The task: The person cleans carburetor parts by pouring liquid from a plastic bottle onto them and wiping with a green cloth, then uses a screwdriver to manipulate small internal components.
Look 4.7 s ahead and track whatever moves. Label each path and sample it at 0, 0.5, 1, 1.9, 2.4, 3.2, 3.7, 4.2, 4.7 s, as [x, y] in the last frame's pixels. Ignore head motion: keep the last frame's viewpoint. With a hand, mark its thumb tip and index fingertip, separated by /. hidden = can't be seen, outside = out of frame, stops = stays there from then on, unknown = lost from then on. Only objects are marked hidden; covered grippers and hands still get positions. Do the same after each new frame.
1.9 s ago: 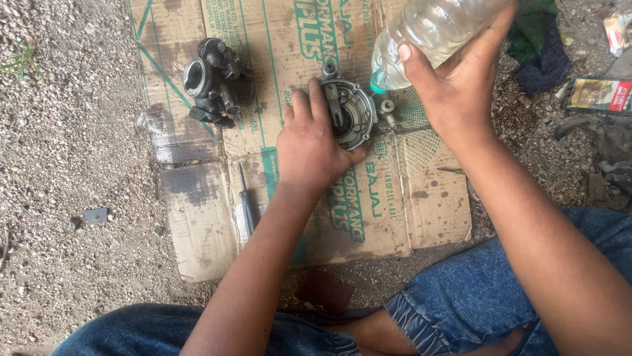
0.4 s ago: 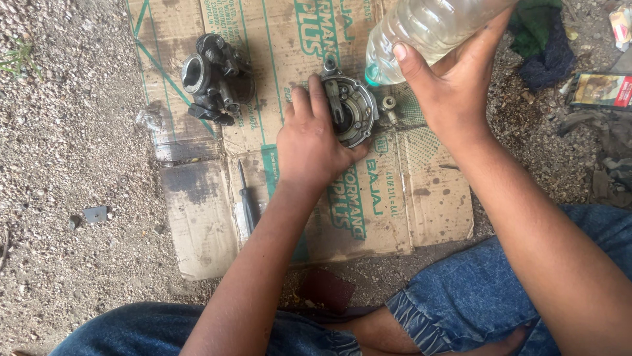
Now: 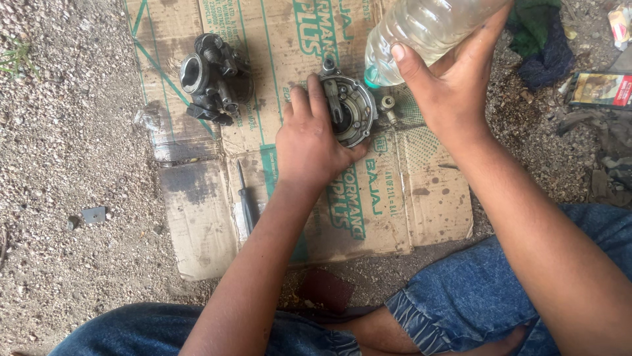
clear plastic bottle with teal cap: [433, 24] [458, 23] outside outside stops
round silver carburetor housing: [345, 110] [345, 109] [347, 110] [315, 97] [365, 117] [364, 115] [372, 113] [358, 117] [366, 112]
green and navy cloth: [540, 43] [540, 43] [540, 43] [540, 43] [457, 61] [417, 114] [472, 33] [376, 95] [600, 59]
left hand: [365, 145]/[308, 74] [365, 146]/[307, 74] [366, 146]/[308, 72] [335, 134]/[270, 68] [373, 159]/[337, 77] [388, 135]/[323, 87] [379, 155]/[323, 69] [375, 154]/[325, 74] [380, 156]/[318, 74]
right hand: [404, 57]/outside [455, 17]/outside outside [547, 41]/[599, 2] [438, 89]/[451, 77] [402, 157]/[391, 137] [458, 64]/[440, 47] [397, 144]/[382, 129] [579, 75]/[582, 57]

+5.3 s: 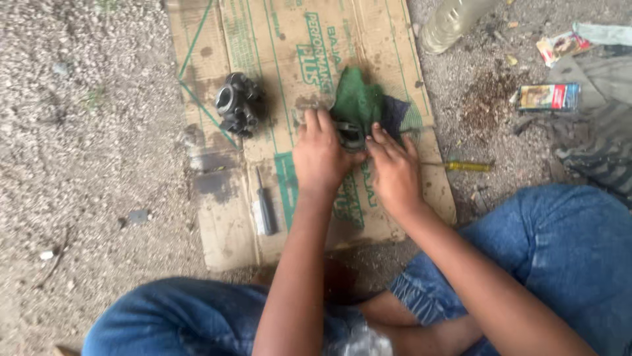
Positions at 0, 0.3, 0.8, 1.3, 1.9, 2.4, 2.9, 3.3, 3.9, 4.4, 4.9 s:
round silver carburetor housing: [350, 130] [344, 116] [349, 125] [347, 127] [356, 111] [343, 115] [339, 111] [345, 116] [345, 122] [345, 122] [336, 119]
green and navy cloth: [367, 103] [386, 124] [347, 75] [356, 93] [367, 117] [405, 23] [361, 97] [387, 119] [426, 153] [417, 155] [417, 155]
left hand: [364, 157]/[324, 112] [360, 147]/[301, 104] [326, 130]/[317, 130] [324, 118]/[311, 133] [347, 126]/[333, 139] [349, 154]/[306, 102] [343, 135]/[308, 106] [343, 132]/[310, 105] [308, 166]/[307, 141] [306, 163]/[301, 158] [325, 160]/[313, 140]
right hand: [378, 160]/[371, 139] [412, 123]/[411, 121] [376, 109]/[353, 98] [384, 134]/[364, 123] [364, 164]/[357, 146] [410, 74]/[394, 59] [372, 152]/[357, 130] [372, 191]/[358, 184] [403, 197]/[401, 196] [487, 62]/[482, 63] [387, 123]/[398, 129]

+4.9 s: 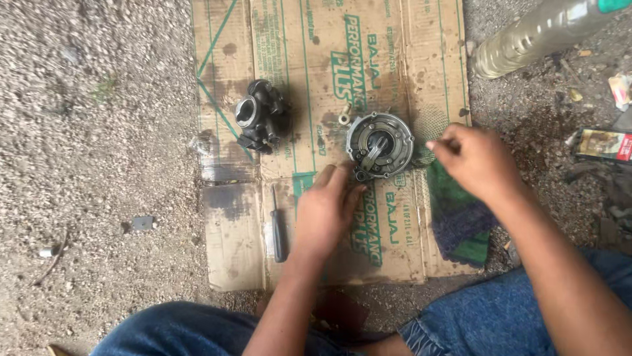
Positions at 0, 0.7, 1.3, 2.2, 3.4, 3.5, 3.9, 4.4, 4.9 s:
yellow-handled screwdriver: [526, 220] [526, 220] [526, 220] [603, 184] [364, 161] [365, 160] [364, 161] [360, 158] [357, 158]
dark gray-handled screwdriver: [278, 225] [260, 167] [260, 215] [262, 189] stops
left hand: [360, 188]/[350, 163] [286, 181]/[264, 179] [306, 179]/[297, 160] [347, 174]/[350, 140] [343, 166]/[337, 153] [344, 167]/[337, 157] [329, 162]/[334, 162] [342, 165]/[341, 159] [346, 164]/[341, 159]
right hand: [432, 148]/[443, 155] [434, 144]/[448, 145] [385, 260]/[385, 238] [593, 241]/[576, 216] [381, 194]/[366, 167] [381, 193]/[368, 165] [380, 197]/[364, 167] [369, 201]/[358, 167] [369, 204]/[359, 166]

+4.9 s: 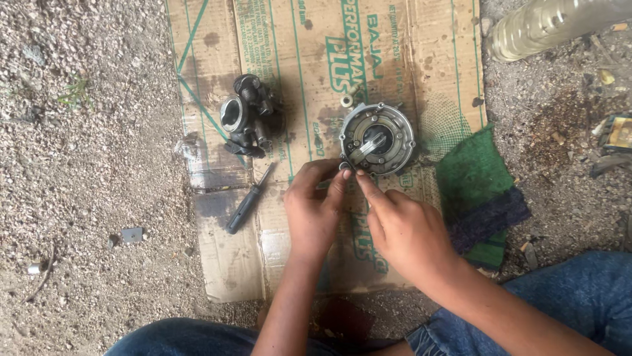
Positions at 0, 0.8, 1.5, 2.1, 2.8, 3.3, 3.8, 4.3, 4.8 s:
round silver carburetor housing: [377, 139] [377, 139] [378, 140] [377, 144] [379, 146] [379, 146] [393, 127] [397, 86] [400, 83]
yellow-handled screwdriver: [359, 174] [357, 170] [362, 179] [433, 184] [398, 194] [405, 197] [418, 172] [447, 110] [414, 127]
left hand: [346, 172]/[340, 165] [345, 172]/[341, 164] [346, 171]/[342, 165] [357, 181]/[346, 178] [357, 182]/[347, 180] [358, 183]/[347, 180] [378, 167]/[367, 162] [381, 133]/[382, 118] [384, 127]/[384, 111]
right hand: [372, 213]/[361, 172] [368, 203]/[358, 166] [378, 218]/[365, 176] [438, 214]/[428, 175] [404, 222]/[399, 186] [412, 225]/[404, 191] [420, 192]/[414, 160] [453, 129]/[441, 101] [426, 162]/[410, 125]

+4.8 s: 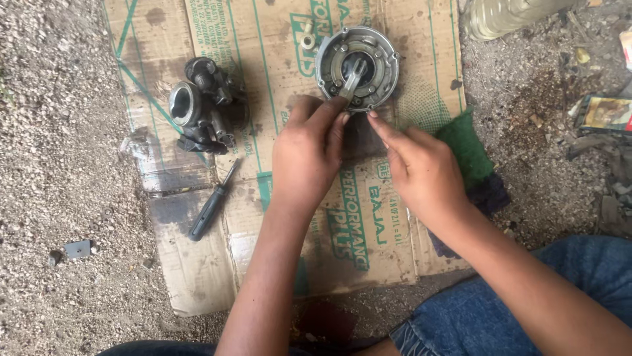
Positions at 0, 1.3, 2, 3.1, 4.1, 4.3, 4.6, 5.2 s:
round silver carburetor housing: [357, 68] [358, 68] [356, 69] [354, 67] [352, 67] [352, 65] [356, 77] [352, 88]
yellow-handled screwdriver: [373, 117] [376, 115] [391, 120] [388, 116] [433, 108] [412, 123] [414, 140] [366, 136]
left hand: [344, 116]/[343, 99] [343, 116]/[344, 98] [342, 116]/[343, 98] [342, 115]/[341, 97] [339, 114]/[340, 97] [338, 114]/[339, 97] [329, 117]/[328, 107] [311, 105]/[308, 98]
right hand: [391, 151]/[371, 114] [388, 143]/[377, 109] [402, 134]/[389, 113] [401, 129]/[390, 118] [421, 111]/[416, 94] [400, 123]/[394, 105] [389, 137]/[384, 122] [372, 149]/[361, 125]

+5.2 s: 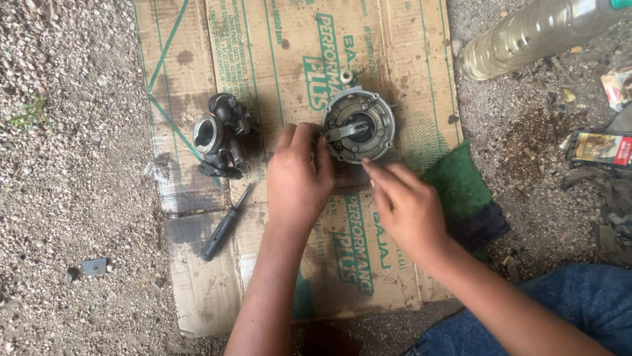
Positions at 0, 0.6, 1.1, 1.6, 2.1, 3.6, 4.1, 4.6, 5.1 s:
round silver carburetor housing: [359, 126] [358, 128] [348, 100] [356, 106] [394, 133] outside outside outside outside
yellow-handled screwdriver: [370, 168] [360, 177] [380, 185] [400, 201] stops
left hand: [321, 140]/[318, 134] [319, 142]/[318, 134] [330, 141]/[326, 136] [332, 144]/[336, 128] [337, 147]/[336, 116] [334, 150]/[336, 130] stops
right hand: [377, 181]/[366, 159] [376, 184]/[364, 158] [374, 184]/[364, 165] [393, 177]/[395, 182] [441, 135]/[433, 109] outside outside outside outside

